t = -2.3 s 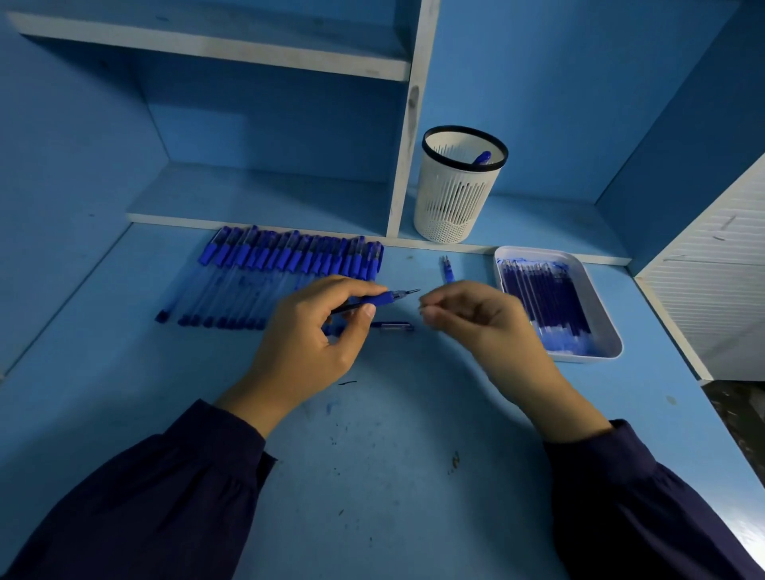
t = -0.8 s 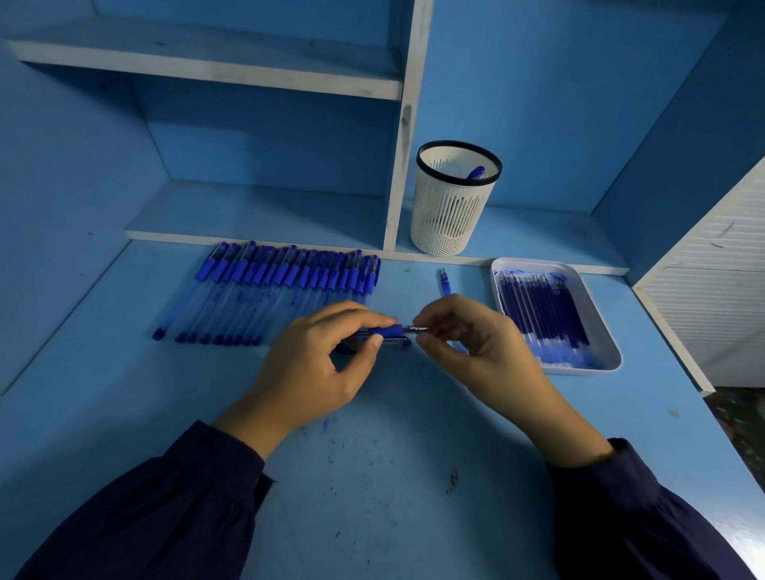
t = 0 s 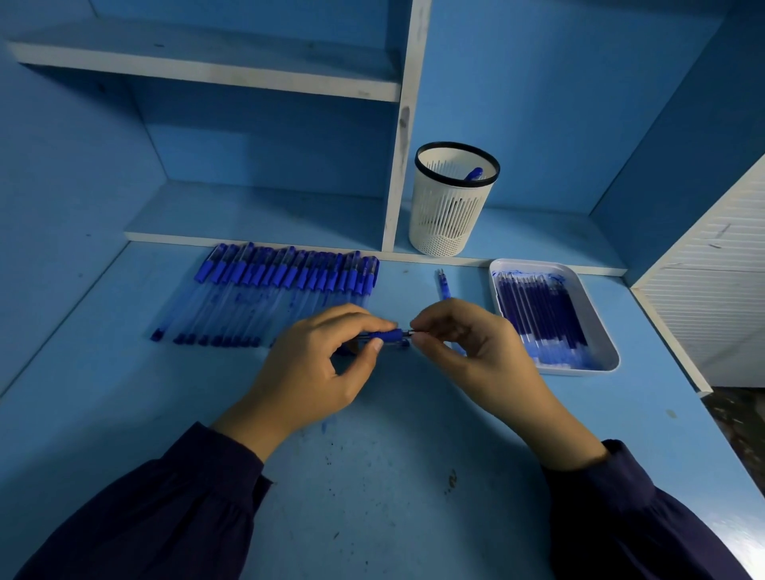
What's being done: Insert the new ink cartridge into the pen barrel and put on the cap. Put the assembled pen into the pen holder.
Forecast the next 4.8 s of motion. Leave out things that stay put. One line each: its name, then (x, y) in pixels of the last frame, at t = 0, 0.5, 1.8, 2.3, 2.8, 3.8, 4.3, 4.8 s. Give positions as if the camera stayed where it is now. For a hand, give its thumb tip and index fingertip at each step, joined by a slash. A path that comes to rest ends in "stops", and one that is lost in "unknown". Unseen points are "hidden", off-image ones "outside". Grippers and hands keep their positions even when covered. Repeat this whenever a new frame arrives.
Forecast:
blue gel pen: (365, 337) (350, 317) (366, 336) (367, 337) (368, 336) (493, 125) (459, 174) (459, 174)
clear pen cap with blue clip: (397, 344) (397, 344) (395, 338) (390, 341) (390, 340) (522, 91) (462, 172) (462, 172)
silver cone pen tip: (409, 334) (391, 310) (401, 333) hidden hidden hidden hidden hidden
left hand: (377, 338)/(393, 323) (354, 318)/(367, 301) (364, 334)/(382, 319) (348, 332)/(375, 320) (354, 333)/(375, 321) (340, 293)/(337, 261) (340, 307)/(346, 276) (333, 324)/(339, 286)
right hand: (417, 337)/(415, 327) (412, 331)/(415, 314) (414, 335)/(404, 324) (407, 339)/(398, 325) (407, 337)/(397, 324) (523, 93)/(529, 79) (493, 215)/(486, 211) (372, 324)/(359, 302)

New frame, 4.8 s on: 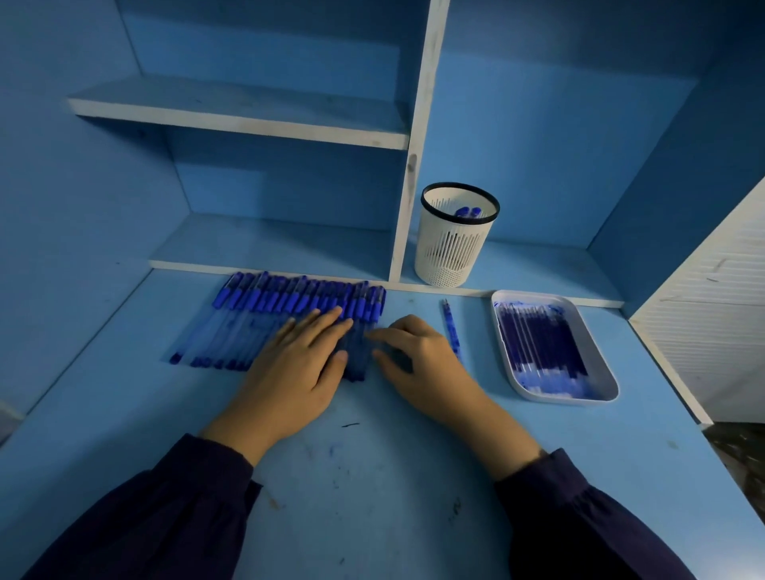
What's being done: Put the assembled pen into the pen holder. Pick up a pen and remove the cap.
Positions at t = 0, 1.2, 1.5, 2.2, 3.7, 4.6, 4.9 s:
blue gel pen: (369, 334) (427, 342) (401, 331) (416, 371) (368, 342) (375, 370) (374, 371)
clear pen cap with blue clip: (379, 295) (416, 308) (380, 268) (430, 352) (400, 364) (405, 379) (405, 379)
silver cone pen tip: hidden hidden hidden hidden (398, 311) (414, 358) (414, 359)
left hand: (342, 351)/(348, 314) (353, 346)/(361, 312) (375, 320)/(366, 282) (415, 373)/(419, 350) (377, 337)/(377, 314) (391, 363)/(399, 346) (389, 364)/(397, 346)
right hand: (378, 351)/(367, 330) (434, 356)/(428, 340) (409, 348)/(406, 329) (441, 332)/(438, 323) (404, 368)/(404, 358) (414, 354)/(414, 354) (421, 356)/(417, 353)

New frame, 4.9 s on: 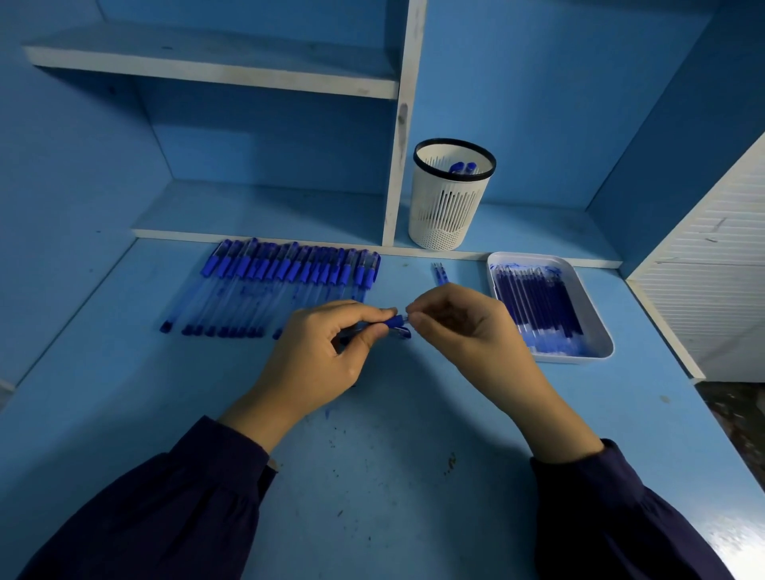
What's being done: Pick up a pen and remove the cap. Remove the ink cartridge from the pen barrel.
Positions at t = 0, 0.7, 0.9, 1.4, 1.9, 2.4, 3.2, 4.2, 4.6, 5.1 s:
blue gel pen: (365, 325) (361, 326) (362, 324) (345, 310) (351, 311) (359, 314) (372, 318) (383, 291) (386, 300) (388, 301)
silver cone pen tip: (408, 318) (413, 316) (417, 313) (406, 332) (396, 350) stops
clear empty ink cartridge: hidden hidden hidden (389, 294) (395, 298) (411, 299) (499, 261) (451, 301) stops
left hand: (382, 325)/(391, 308) (379, 326)/(387, 307) (378, 324)/(386, 307) (357, 308)/(360, 291) (361, 311)/(366, 294) (371, 313)/(379, 296) (389, 319)/(395, 299) (400, 290)/(405, 269) (403, 301)/(408, 279) (406, 304)/(408, 283)
right hand: (415, 317)/(412, 314) (410, 323)/(409, 307) (420, 319)/(414, 310) (399, 345)/(398, 341) (398, 359)/(396, 340) (431, 293)/(433, 294) (516, 247)/(518, 228) (524, 292)/(512, 293) (535, 307)/(519, 299) (531, 304)/(527, 307)

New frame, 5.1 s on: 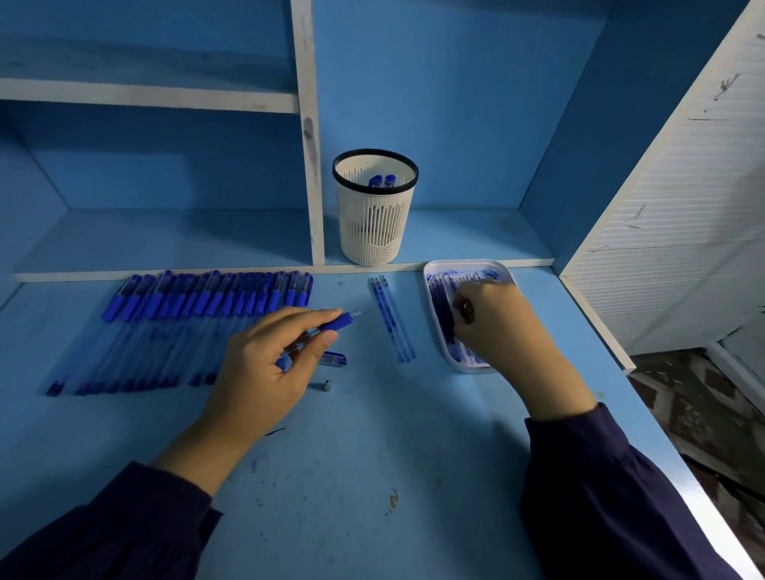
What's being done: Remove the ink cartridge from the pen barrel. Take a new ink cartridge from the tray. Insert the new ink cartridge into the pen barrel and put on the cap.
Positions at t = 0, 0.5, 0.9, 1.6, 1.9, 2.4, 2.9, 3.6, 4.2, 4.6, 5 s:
blue gel pen: (313, 331) (312, 329) (310, 329) (310, 332) (310, 334) (306, 335) (280, 327) (290, 336) (300, 346) stops
silver cone pen tip: (320, 386) (320, 386) (320, 386) (320, 386) (320, 386) (320, 386) (320, 386) (362, 309) (350, 333) stops
full blue ink cartridge: (455, 299) (450, 274) (409, 281) (393, 278) (390, 284) (368, 298) (327, 301) (344, 316) hidden hidden hidden
left hand: (333, 332)/(334, 308) (327, 331)/(328, 302) (325, 329)/(328, 303) (329, 331)/(331, 302) (326, 332)/(331, 306) (323, 333)/(329, 306) (294, 326)/(298, 301) (305, 334)/(314, 310) (317, 342)/(326, 319) stops
right hand: (468, 313)/(465, 316) (455, 281)/(442, 269) (407, 283)/(408, 277) (375, 304)/(368, 296) (386, 297)/(391, 283) (393, 295)/(388, 287) (357, 336)/(350, 325) (377, 316)/(366, 308) (357, 338)/(353, 320) (355, 336)/(354, 334) (355, 338)/(354, 326)

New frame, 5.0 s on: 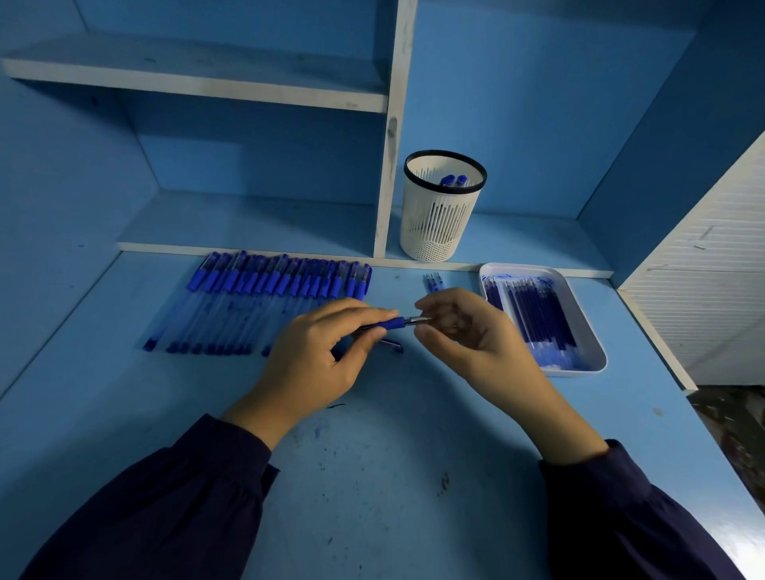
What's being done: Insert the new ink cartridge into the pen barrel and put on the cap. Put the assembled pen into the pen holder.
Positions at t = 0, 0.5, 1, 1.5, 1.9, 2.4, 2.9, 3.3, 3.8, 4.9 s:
blue gel pen: (365, 329) (365, 332) (353, 315) (352, 317) (365, 328) (374, 338) (376, 317) (525, 142) (467, 179) (467, 179)
blue gel pen: (360, 293) (360, 293) (360, 293) (360, 293) (360, 293) (360, 293) (360, 293) (360, 293) (360, 293) (378, 311)
clear pen cap with blue clip: (391, 344) (391, 344) (391, 344) (416, 320) (402, 325) (405, 339) (419, 306) (592, 126) (469, 175) (469, 175)
silver cone pen tip: (417, 321) (416, 324) (399, 305) (398, 309) hidden hidden hidden hidden hidden hidden
left hand: (380, 326)/(392, 306) (383, 328)/(390, 310) (366, 313)/(371, 299) (363, 317)/(373, 303) (373, 330)/(386, 316) (364, 333)/(383, 323) (381, 315)/(391, 295) (322, 300)/(317, 268) (324, 310)/(326, 277) (323, 308)/(325, 272)
right hand: (419, 327)/(418, 315) (417, 327)/(416, 321) (395, 353)/(397, 333) (438, 314)/(423, 313) (421, 323)/(411, 315) (407, 344)/(403, 329) (430, 307)/(438, 291) (588, 128)/(607, 117) (482, 153)/(477, 152) (379, 324)/(373, 318)

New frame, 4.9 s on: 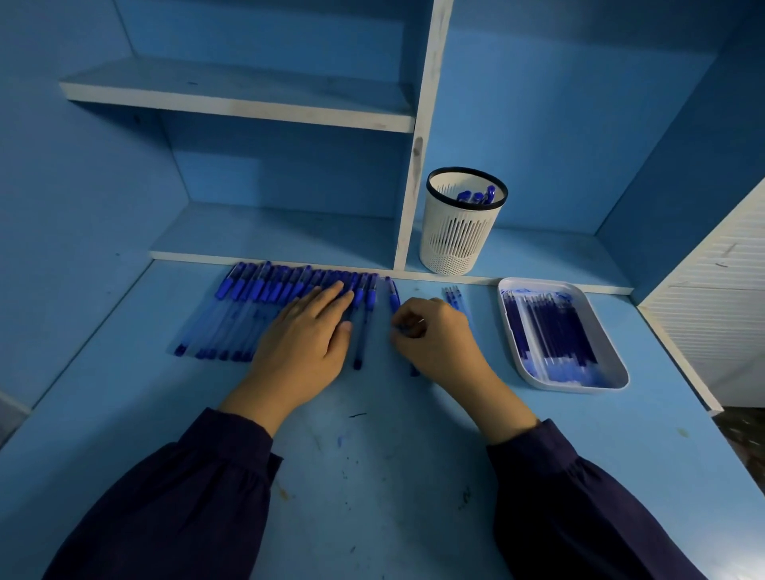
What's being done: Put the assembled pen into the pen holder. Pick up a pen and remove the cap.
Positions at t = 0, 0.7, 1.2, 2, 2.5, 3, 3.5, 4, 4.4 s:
blue gel pen: (402, 323) (399, 333) (429, 338) (434, 346) (435, 351) (399, 323) (382, 332) (389, 342) (389, 342)
clear pen cap with blue clip: (391, 287) (381, 271) (442, 307) (451, 324) (461, 319) (429, 327) (402, 366) stops
silver cone pen tip: hidden hidden hidden hidden hidden (417, 293) (422, 313) (427, 336) (427, 333)
left hand: (345, 319)/(347, 283) (384, 304)/(379, 272) (419, 338)/(434, 302) (428, 346)/(438, 326) (429, 349)/(451, 316) (403, 320)/(407, 302) (399, 332)/(404, 316) (404, 345)/(418, 331) (401, 340)/(418, 333)
right hand: (399, 335)/(394, 329) (400, 354)/(402, 328) (453, 311)/(456, 285) (461, 318)/(458, 313) (472, 308)/(470, 301) (440, 331)/(440, 317) (433, 317)/(422, 325) (434, 332)/(431, 333) (440, 337)/(433, 331)

